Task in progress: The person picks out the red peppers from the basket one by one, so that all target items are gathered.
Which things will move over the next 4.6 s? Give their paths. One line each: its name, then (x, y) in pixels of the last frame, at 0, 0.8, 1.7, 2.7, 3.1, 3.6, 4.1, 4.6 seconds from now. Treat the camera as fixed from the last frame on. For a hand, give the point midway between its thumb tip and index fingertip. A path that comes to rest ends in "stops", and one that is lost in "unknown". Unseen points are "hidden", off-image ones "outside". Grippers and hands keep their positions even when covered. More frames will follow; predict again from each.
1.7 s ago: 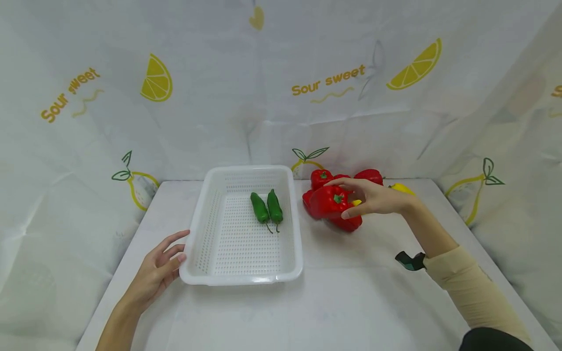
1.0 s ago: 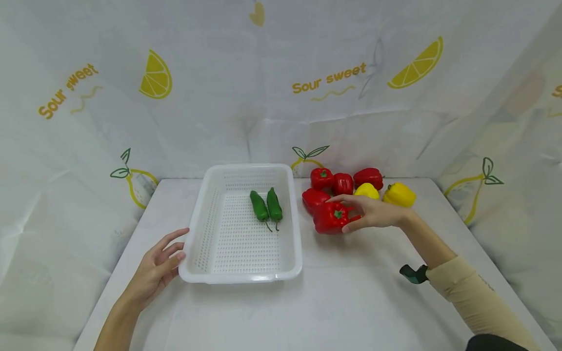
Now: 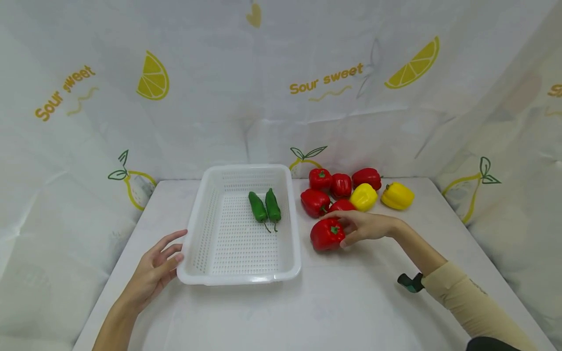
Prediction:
red bell pepper: (327, 234) (325, 232) (316, 230) stops
right hand: (341, 233) (342, 228) (330, 227) (333, 219) (334, 208) (323, 201) (305, 190) (285, 187)

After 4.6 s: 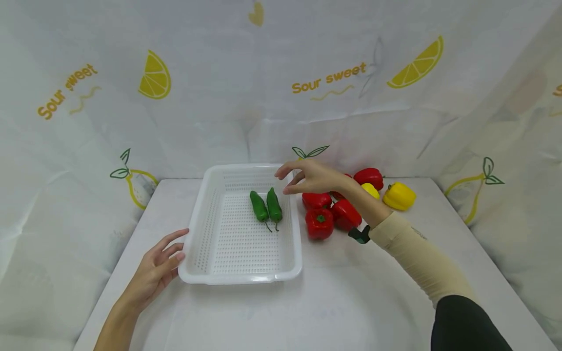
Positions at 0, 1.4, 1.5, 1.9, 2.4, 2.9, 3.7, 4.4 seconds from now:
right hand: (287, 187) (252, 192) (253, 191) (255, 196) (262, 205) (259, 208) (257, 215) (261, 214)

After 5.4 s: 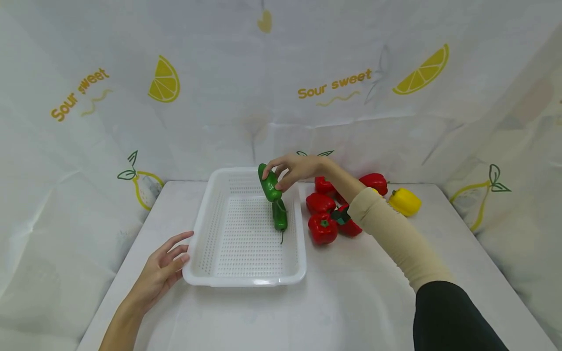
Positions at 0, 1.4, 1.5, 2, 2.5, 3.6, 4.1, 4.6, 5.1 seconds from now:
green chili pepper: (270, 183) (312, 172) (314, 171) (329, 175) (346, 178) (381, 194) (389, 205) (392, 214) (393, 219)
right hand: (277, 185) (323, 176) (325, 176) (341, 180) (358, 184) (393, 199) (401, 210) (404, 217) (404, 221)

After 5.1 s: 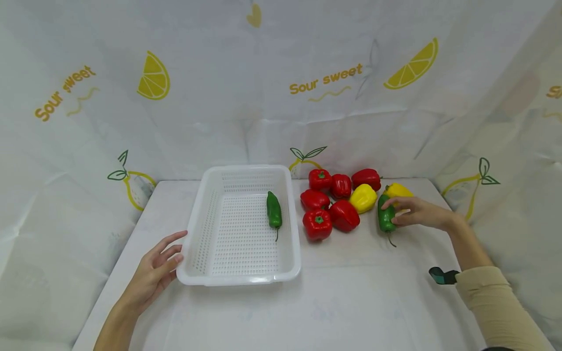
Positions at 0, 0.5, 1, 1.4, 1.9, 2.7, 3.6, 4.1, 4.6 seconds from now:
right hand: (397, 216) (393, 221) (392, 222) (393, 220) (397, 216) (383, 205) (340, 193) (314, 193) (287, 198)

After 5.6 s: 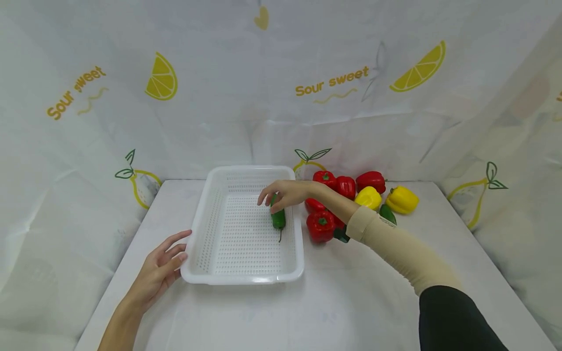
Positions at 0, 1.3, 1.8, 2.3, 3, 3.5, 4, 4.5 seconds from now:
right hand: (271, 211) (267, 208) (269, 199) (274, 205) (279, 217) (270, 202) (259, 185) (267, 173)

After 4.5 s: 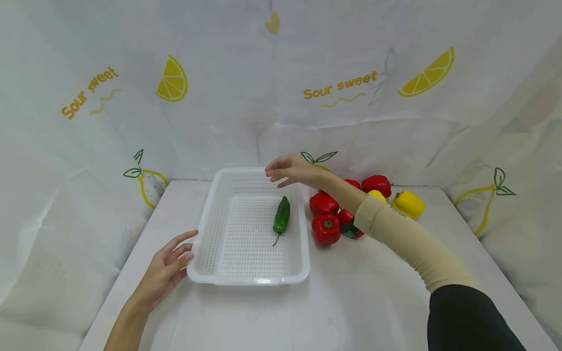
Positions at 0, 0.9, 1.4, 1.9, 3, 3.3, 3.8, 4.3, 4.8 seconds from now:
green chili pepper: (282, 215) (281, 220) (284, 225) (282, 216) (274, 219) (274, 219) (271, 221) (266, 226) (264, 227)
right hand: (274, 175) (273, 218) (280, 231) (270, 197) (269, 203) (270, 200) (269, 210) (267, 216) (266, 224)

